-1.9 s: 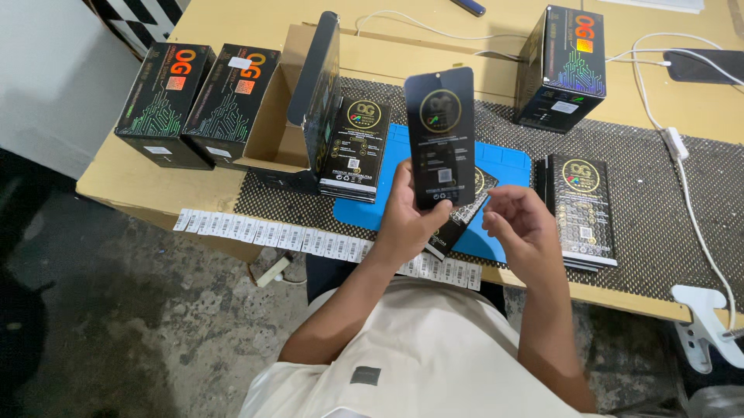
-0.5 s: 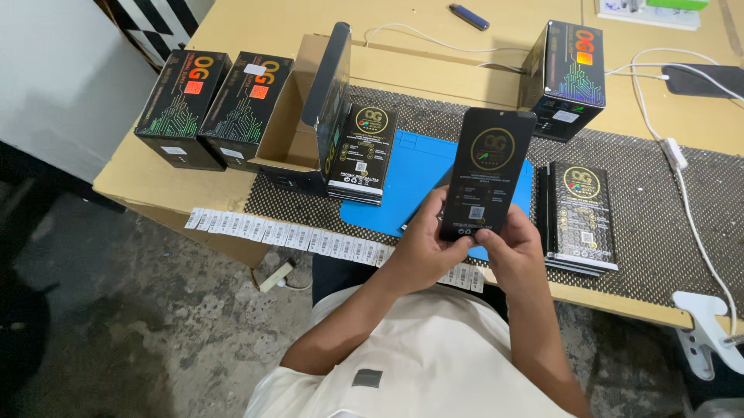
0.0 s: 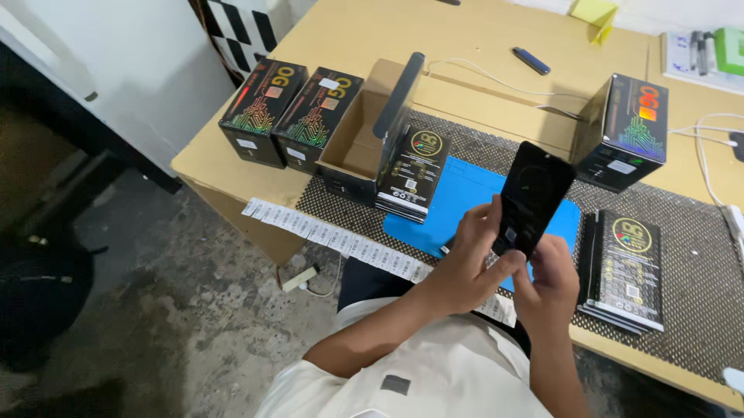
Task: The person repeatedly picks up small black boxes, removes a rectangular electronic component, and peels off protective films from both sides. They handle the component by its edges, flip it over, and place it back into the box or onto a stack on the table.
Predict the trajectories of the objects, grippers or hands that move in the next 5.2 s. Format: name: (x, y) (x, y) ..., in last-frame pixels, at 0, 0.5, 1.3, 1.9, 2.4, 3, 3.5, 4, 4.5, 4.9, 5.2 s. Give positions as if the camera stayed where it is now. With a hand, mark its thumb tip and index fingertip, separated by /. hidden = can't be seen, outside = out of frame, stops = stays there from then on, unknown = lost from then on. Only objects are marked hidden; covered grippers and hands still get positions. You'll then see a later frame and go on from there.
phone screen panel with orange flex cable: (531, 202) (474, 197) (494, 215) (485, 214) (487, 217) (457, 237) (467, 250) (387, 244) (376, 246) (361, 241) (351, 240)
small white barcode sticker: hidden hidden hidden hidden hidden hidden hidden hidden (246, 208) (243, 206) (288, 199)
left hand: (522, 254)/(502, 187) (462, 218)/(498, 208) (479, 275)/(521, 233) (470, 260)/(511, 228) (469, 265)/(511, 247) (440, 281)/(452, 228) (400, 282)/(417, 262) (363, 282)/(370, 267) (353, 292)/(340, 295) (340, 284)/(331, 288) (328, 279)/(317, 288)
right hand: (516, 252)/(523, 234) (473, 313)/(484, 285) (495, 308)/(495, 305) (508, 337)/(508, 321) (513, 320)/(515, 329) (531, 341)/(518, 328) (464, 290)/(459, 280) (410, 283)/(408, 286) (253, 229)/(249, 214) (238, 217)/(247, 214) (239, 214)/(243, 209)

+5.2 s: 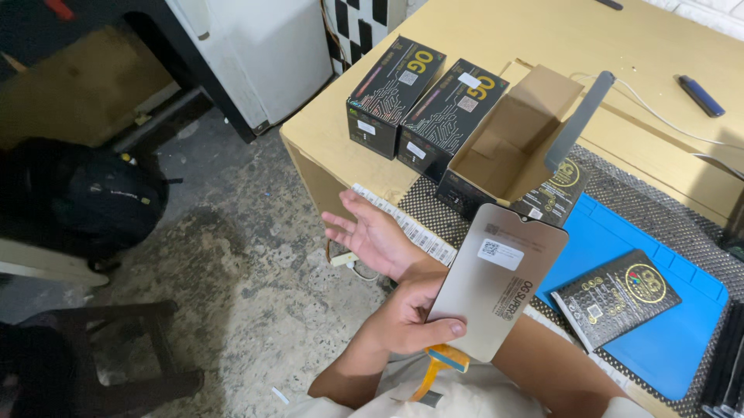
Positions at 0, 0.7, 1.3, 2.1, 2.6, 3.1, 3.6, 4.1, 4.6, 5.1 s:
phone screen panel with orange flex cable: (496, 282) (534, 302) (673, 311) (689, 325) (681, 330) (663, 327) (631, 290) (679, 347) (741, 377) outside
flat black OG screen box: (614, 301) (614, 301) (614, 301) (614, 301) (614, 301) (614, 301) (614, 301) (614, 301) (614, 301) (634, 292)
small white barcode sticker: (401, 200) (561, 221) (666, 323) (686, 334) (660, 326) (644, 317) (618, 279) hidden hidden hidden
left hand: (467, 321)/(440, 319) (500, 339)/(494, 336) (635, 354)/(653, 313) (656, 371)/(649, 351) (647, 379)/(662, 332) (626, 370)/(638, 328) (613, 332)/(633, 299) (665, 417)/(695, 350) outside/(730, 351) (621, 335)/(624, 278)
right hand: (343, 200)/(344, 193) (554, 254)/(562, 245) (659, 313)/(696, 327) (660, 322)/(725, 330) (720, 316)/outside (693, 331)/outside (666, 365)/(694, 356) outside/(654, 389) (700, 397)/(715, 365) outside

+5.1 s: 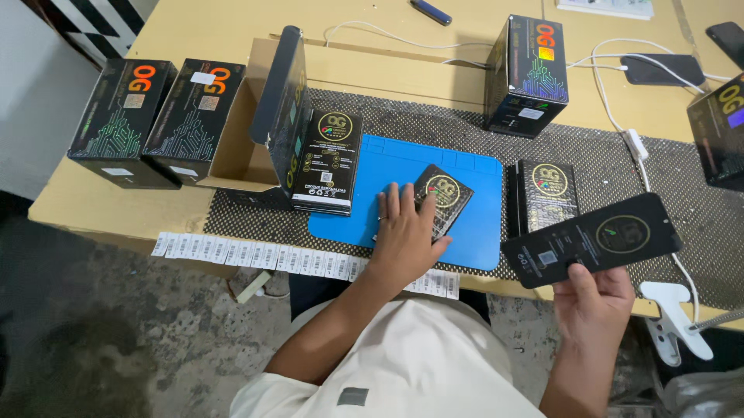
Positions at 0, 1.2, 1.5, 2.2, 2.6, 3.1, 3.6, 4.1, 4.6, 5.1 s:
phone screen panel with orange flex cable: (591, 240) (528, 154) (530, 164) (547, 187) (558, 178) hidden hidden hidden hidden hidden
flat black OG screen box: (432, 203) (429, 232) (430, 237) (436, 242) (438, 234) (443, 226) (564, 190) (578, 208) (562, 211) (550, 214)
left hand: (450, 240)/(431, 193) (434, 261)/(430, 199) (433, 264)/(436, 203) (428, 253)/(447, 213) (445, 259)/(438, 201) (451, 255)/(406, 172) (504, 296)/(489, 211) (527, 316)/(529, 249) (523, 304)/(525, 243) (522, 300)/(528, 239)
right hand: (577, 268)/(591, 245) (515, 197)/(544, 173) (525, 200)/(546, 169) (542, 218)/(540, 188) (535, 212)/(562, 177) (466, 267)/(490, 196) (558, 252)/(578, 211) (569, 254)/(583, 226) (569, 255)/(582, 225) (569, 249)/(583, 224)

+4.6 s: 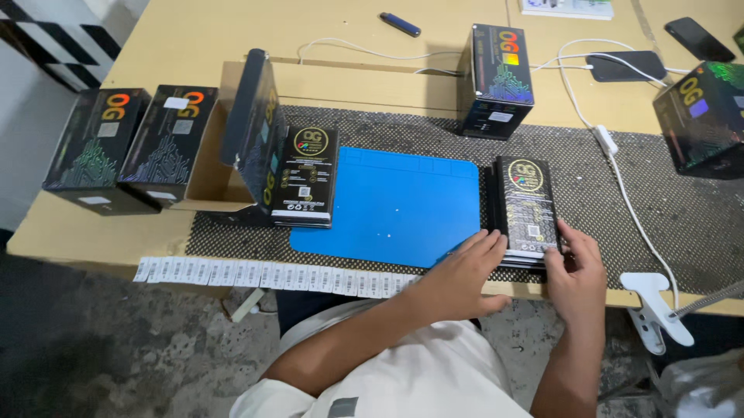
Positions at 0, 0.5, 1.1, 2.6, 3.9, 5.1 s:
flat black OG screen box: (528, 208) (511, 219) stops
flat black OG screen box: (307, 173) (307, 173) (307, 173) (396, 270) (352, 202) (341, 244)
phone screen panel with orange flex cable: hidden hidden hidden hidden (529, 226) (460, 209)
left hand: (506, 301)/(504, 241) (506, 298)/(508, 237) (341, 247)/(316, 197) (374, 301)/(368, 241) (359, 248)/(337, 209) (421, 304)/(449, 222)
right hand: (549, 250)/(559, 220) (547, 244)/(560, 219) (578, 253)/(572, 245) (469, 289)/(470, 285) (563, 257)/(552, 255) (483, 201)/(484, 191)

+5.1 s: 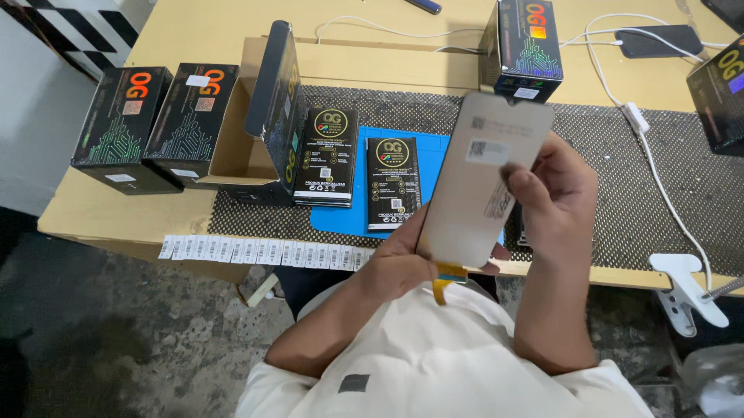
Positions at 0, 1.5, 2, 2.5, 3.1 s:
phone screen panel with orange flex cable: (484, 180) (439, 135) (390, 100) (361, 95) (417, 134)
left hand: (443, 276)/(473, 193) (427, 258)/(432, 159) (398, 195)/(406, 125) (384, 179)/(380, 110) (428, 244)/(432, 166)
right hand: (508, 171)/(508, 162) (442, 247)/(446, 272) (416, 271)/(420, 274) (439, 283)/(438, 280) (442, 264)/(451, 255)

